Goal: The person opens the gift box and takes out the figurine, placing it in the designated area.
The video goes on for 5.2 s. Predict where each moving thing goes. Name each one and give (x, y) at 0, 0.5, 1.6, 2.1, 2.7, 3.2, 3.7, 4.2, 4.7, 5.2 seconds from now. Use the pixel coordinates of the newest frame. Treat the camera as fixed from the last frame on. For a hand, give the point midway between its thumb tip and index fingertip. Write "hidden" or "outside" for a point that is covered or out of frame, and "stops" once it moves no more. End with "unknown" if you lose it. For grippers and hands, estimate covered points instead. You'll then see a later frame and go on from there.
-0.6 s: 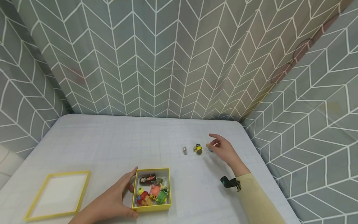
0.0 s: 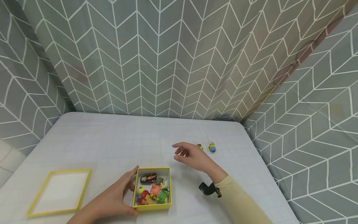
red and yellow cone-shaped figurine: (145, 197) (145, 197) (145, 197) (145, 197) (143, 193) (144, 193) (143, 188) (146, 172) (148, 166) (155, 157)
right hand: (172, 153) (151, 171) (134, 202) (133, 202) (135, 198) (137, 200) (138, 195) (139, 174) (142, 168) (150, 158)

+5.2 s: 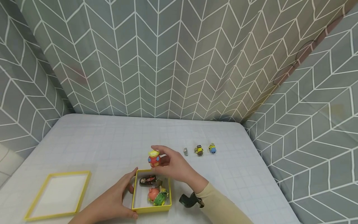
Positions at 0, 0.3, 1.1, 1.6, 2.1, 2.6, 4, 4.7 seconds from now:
red and yellow cone-shaped figurine: (154, 159) (162, 153) (182, 143) (198, 141) (216, 139) (224, 142) (225, 147) (223, 149)
right hand: (149, 160) (157, 154) (179, 144) (196, 142) (216, 139) (224, 142) (225, 148) (226, 147)

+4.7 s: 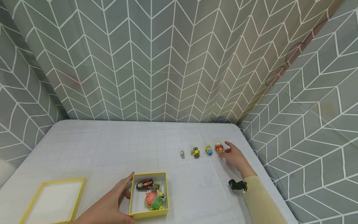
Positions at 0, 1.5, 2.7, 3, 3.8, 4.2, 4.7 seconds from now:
yellow figurine with pink hood and green outfit: (154, 201) (154, 201) (154, 201) (150, 203) (142, 192) (144, 184) (153, 170)
right hand: (222, 148) (154, 170) (149, 209) (146, 211) (138, 198) (140, 186) (149, 175)

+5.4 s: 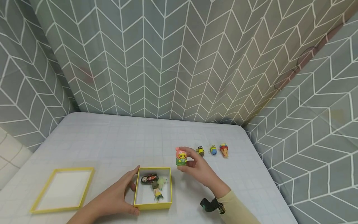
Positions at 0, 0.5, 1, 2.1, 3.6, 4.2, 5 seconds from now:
yellow figurine with pink hood and green outfit: (181, 157) (190, 157) (190, 165) (190, 171) stops
right hand: (177, 160) (187, 158) (188, 165) (188, 171) (177, 164) (156, 177) (148, 197)

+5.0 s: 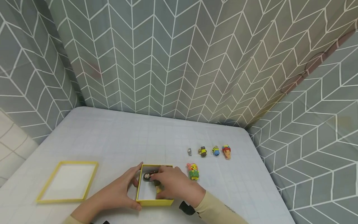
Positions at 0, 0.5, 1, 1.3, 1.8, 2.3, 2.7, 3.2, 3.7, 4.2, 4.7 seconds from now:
slim gray-headed figurine in yellow and green: (158, 187) (157, 188) (155, 188) (153, 181) (153, 175) (154, 175) (155, 173) (152, 170) (153, 170) (159, 165) (189, 157)
right hand: (151, 193) (151, 195) (150, 196) (145, 185) (146, 176) (148, 175) (149, 172) (147, 169) (148, 170) (155, 163) (186, 154)

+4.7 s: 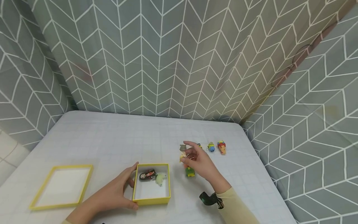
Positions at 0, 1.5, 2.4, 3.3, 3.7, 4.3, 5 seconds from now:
slim gray-headed figurine in yellow and green: (183, 154) (205, 165) stops
right hand: (181, 151) (205, 165) (207, 160) (177, 158) (157, 167) (141, 182) (141, 183)

